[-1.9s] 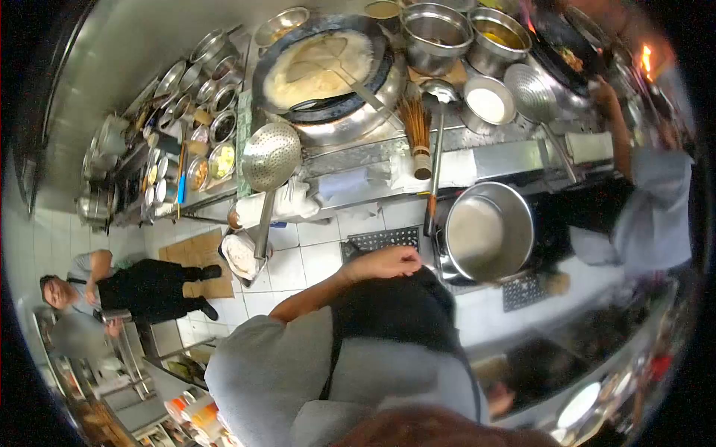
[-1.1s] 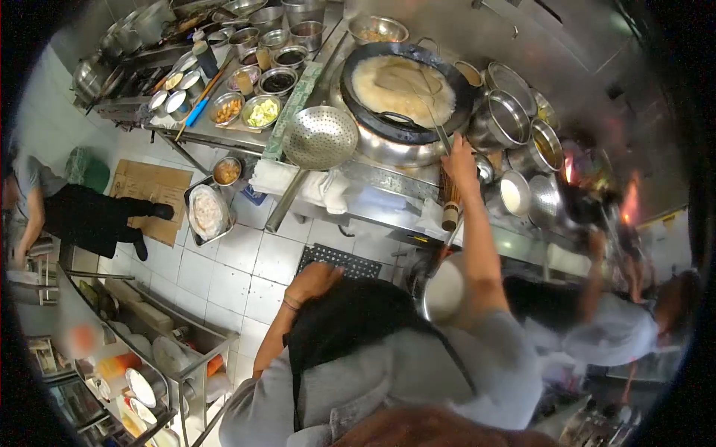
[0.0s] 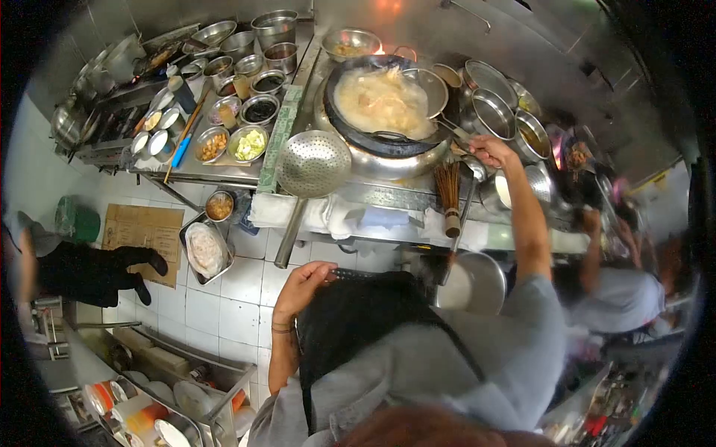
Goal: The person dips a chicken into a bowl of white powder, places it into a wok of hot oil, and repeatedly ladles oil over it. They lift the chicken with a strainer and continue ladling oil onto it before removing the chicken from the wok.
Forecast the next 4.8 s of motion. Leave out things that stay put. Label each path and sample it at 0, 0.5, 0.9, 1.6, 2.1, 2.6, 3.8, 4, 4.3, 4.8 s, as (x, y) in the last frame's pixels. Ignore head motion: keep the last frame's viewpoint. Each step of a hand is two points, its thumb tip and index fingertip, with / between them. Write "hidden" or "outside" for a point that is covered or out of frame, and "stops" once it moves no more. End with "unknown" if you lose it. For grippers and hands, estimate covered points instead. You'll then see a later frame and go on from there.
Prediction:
wire mesh strainer: (418, 94) (436, 90) (445, 81) (411, 90) (353, 68) (371, 99) (368, 102) (365, 100) (348, 95) (360, 101)
steel ladle with wooden handle: (474, 168) (474, 168) (474, 168) (474, 168) (474, 168) (475, 168) (495, 115) (441, 96) (414, 96) (408, 103)
golden fried chicken piece: (392, 80) (416, 78) (427, 72) hidden hidden hidden (376, 97) (373, 96) (357, 90) (365, 97)
pale fried chicken piece: (392, 105) (414, 99) (435, 103) hidden hidden hidden (393, 87) stops
left hand: (326, 269)/(336, 268) (373, 254)/(381, 254) (381, 249)/(389, 248) (430, 164)/(431, 167) (360, 114)/(354, 124) (362, 117)/(366, 121) (334, 153)/(335, 157) (332, 155)/(332, 159) (338, 152)/(337, 156) (357, 153)/(358, 151)
right hand: (471, 141)/(470, 144) (469, 149)/(470, 151) (479, 139)/(478, 145) (434, 184)/(423, 183) (451, 227)/(447, 220) (472, 229)/(468, 223) (473, 252)/(471, 256) (468, 222)/(467, 226) (450, 192)/(449, 192) (466, 169)/(461, 172)

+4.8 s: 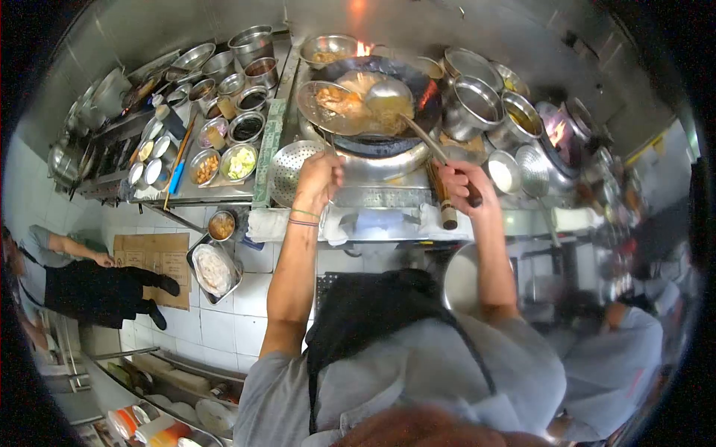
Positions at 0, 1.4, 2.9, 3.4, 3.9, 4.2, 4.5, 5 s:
wire mesh strainer: (333, 107) (332, 121) (322, 119) (307, 114) (326, 123) (327, 121) (320, 111) (322, 123)
steel ladle with wooden handle: (388, 101) (360, 62) (392, 90) (380, 113) (354, 75) (353, 72) (381, 107) (373, 88)
golden fried chicken piece: (341, 102) hidden hidden (314, 106) (326, 116) (329, 114) (321, 104) (325, 115)
left hand: (338, 159)/(339, 157) (300, 318)/(297, 317) (354, 146)/(357, 155) (343, 165)/(347, 173) (342, 162)/(342, 166) (341, 161)/(344, 164) (348, 164)/(353, 171) (346, 159)/(352, 169)
right hand: (449, 159)/(444, 164) (395, 148)/(396, 151) (415, 196)/(414, 195) (417, 164)/(423, 169) (379, 122)/(385, 125) (385, 157)/(387, 163) (404, 189)/(404, 192) (402, 129)/(410, 133)

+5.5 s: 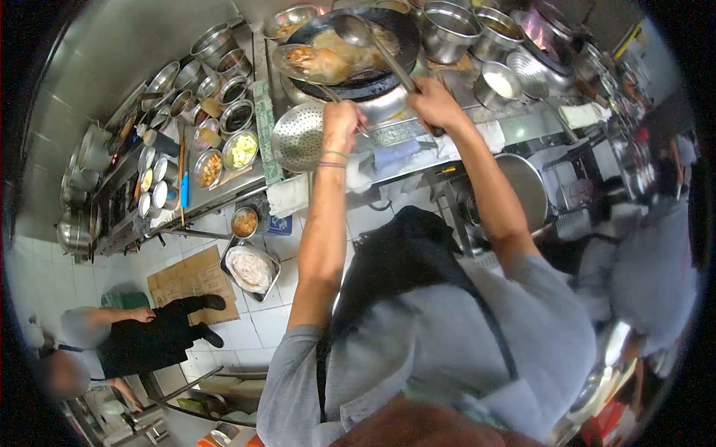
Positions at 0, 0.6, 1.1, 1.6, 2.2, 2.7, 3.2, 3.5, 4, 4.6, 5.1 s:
wire mesh strainer: (310, 64) (334, 44) (339, 47) (310, 48) (305, 48) (313, 47) (321, 21) (327, 41) (309, 48) (326, 53) (321, 49)
steel ladle with wooden handle: (352, 30) (380, 6) outside (367, 21) (352, 12) (339, 1) outside outside (378, 30) (341, 14) (391, 28)
golden fried chicken piece: (311, 59) (339, 35) (344, 38) (316, 37) (311, 37) (320, 36) (328, 9) (334, 31) (314, 38) (332, 45) (327, 40)
left hand: (352, 105)/(359, 110) (364, 112)/(365, 111) (355, 111)/(357, 109) (328, 119)/(331, 115) (322, 118)/(327, 114) (324, 122)/(330, 120) (327, 111)/(335, 107) (338, 121)/(346, 119) (334, 114)/(339, 114) (339, 110)/(342, 107) (349, 118)/(348, 113)
right hand: (412, 98)/(411, 97) (440, 59)/(445, 65) (416, 65)/(409, 63) (452, 108)/(447, 90) (434, 96)/(431, 79) (418, 80)/(416, 69) (420, 63)/(419, 50) (436, 80)/(435, 73) (435, 78)/(437, 86) (375, 60)/(380, 68) (435, 92)/(432, 83)

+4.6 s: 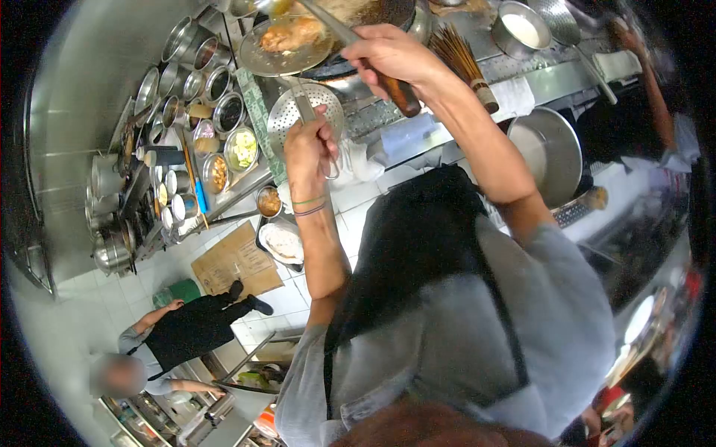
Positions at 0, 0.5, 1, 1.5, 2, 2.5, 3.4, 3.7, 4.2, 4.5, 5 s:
wire mesh strainer: (286, 46) (280, 43) (282, 47) (282, 45) (272, 30) (297, 30) (286, 34) (286, 41) (293, 37) stops
steel ladle with wooden handle: (277, 4) outside outside outside outside outside outside (259, 0) outside outside outside
golden fried chicken piece: (291, 35) (283, 31) (286, 34) (285, 37) (277, 21) (304, 20) (293, 23) (293, 27) (299, 22) stops
left hand: (321, 119)/(325, 109) (337, 123)/(336, 111) (331, 117)/(333, 108) (328, 113)/(332, 106) (326, 89)/(328, 81) (338, 75)/(344, 70) (348, 102)/(352, 98) (339, 95)/(352, 108) (285, 129)/(278, 120) (221, 446)/outside (225, 441)/outside
right hand: (347, 53)/(356, 62) (441, 77)/(436, 59) (403, 52)/(410, 63) (353, 37)/(355, 39) (401, 10)/(405, 16) (405, 13)/(412, 19) (418, 21)/(413, 29) (386, 21)/(370, 24) (386, 53)/(373, 32) (405, 51)/(395, 34) (407, 14)/(393, 17)

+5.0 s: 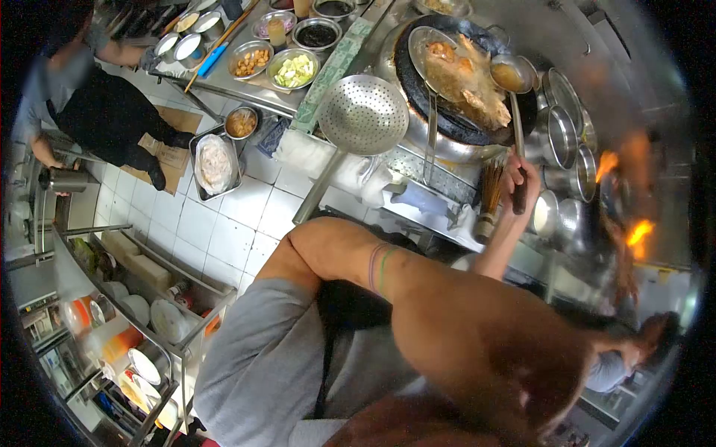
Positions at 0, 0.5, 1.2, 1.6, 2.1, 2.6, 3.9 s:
wire mesh strainer: (440, 65) (440, 65) (440, 65) (440, 65) (440, 65) (442, 54) (449, 49)
steel ladle with wooden handle: (512, 74) (510, 44) (515, 83) (513, 52) (518, 46) (548, 101) (550, 117)
left hand: (515, 445)/(558, 443) (542, 435)/(527, 442) (506, 440)/outside (494, 379)/(479, 396) (441, 122)/(444, 132) (438, 137)/(438, 141) (488, 39)/(470, 57)
right hand: (526, 157)/(517, 148) (517, 154)/(515, 145) (524, 158)/(520, 160) (532, 152)/(527, 153) (502, 160)/(506, 139) (519, 168)/(516, 165) (520, 169)/(518, 175)

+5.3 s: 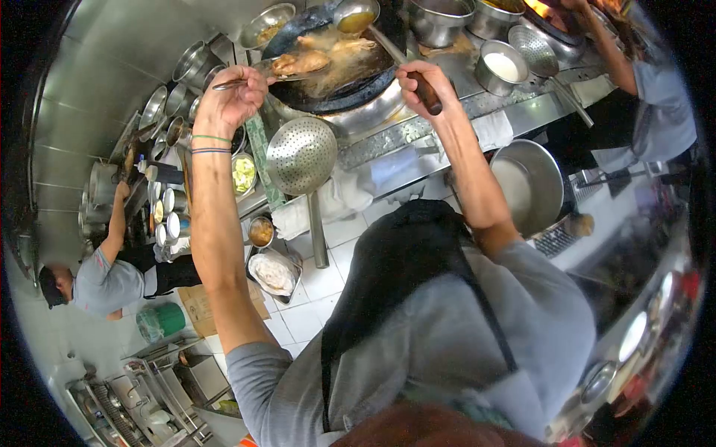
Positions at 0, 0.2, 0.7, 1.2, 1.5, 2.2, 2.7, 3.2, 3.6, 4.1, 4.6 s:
wire mesh strainer: (293, 67) (294, 73) (272, 84) (268, 81) (283, 76) (297, 67) (288, 70) (315, 65) (317, 60) (282, 74) (282, 74)
steel ladle with wooden handle: (356, 13) (320, 30) (304, 49) (325, 42) (307, 59) (294, 35) (367, 34) (394, 12) (341, 4) (354, 9) (281, 34)
golden fried chicken piece: (300, 63) (301, 67) (285, 75) (282, 68) (296, 66) (308, 58) (295, 62) (319, 60) (320, 55) (287, 65) (292, 65)
left hand: (250, 69)/(272, 77) (245, 79)/(265, 82) (221, 115)/(229, 118) (214, 117)/(222, 121) (235, 102)/(236, 105) (241, 63)/(260, 64) (312, 111)/(317, 107) (339, 76)/(345, 76) (337, 71)/(344, 71) (332, 139)/(330, 125) (317, 149)/(321, 137)
right hand: (402, 66)/(406, 73) (384, 72)/(389, 80) (367, 134)/(372, 106) (383, 111)/(384, 105) (384, 84)/(383, 91) (363, 104)/(364, 83) (410, 85)/(412, 88) (442, 46)/(444, 52) (423, 71)/(407, 60) (404, 80)/(402, 72) (379, 84)/(370, 82)

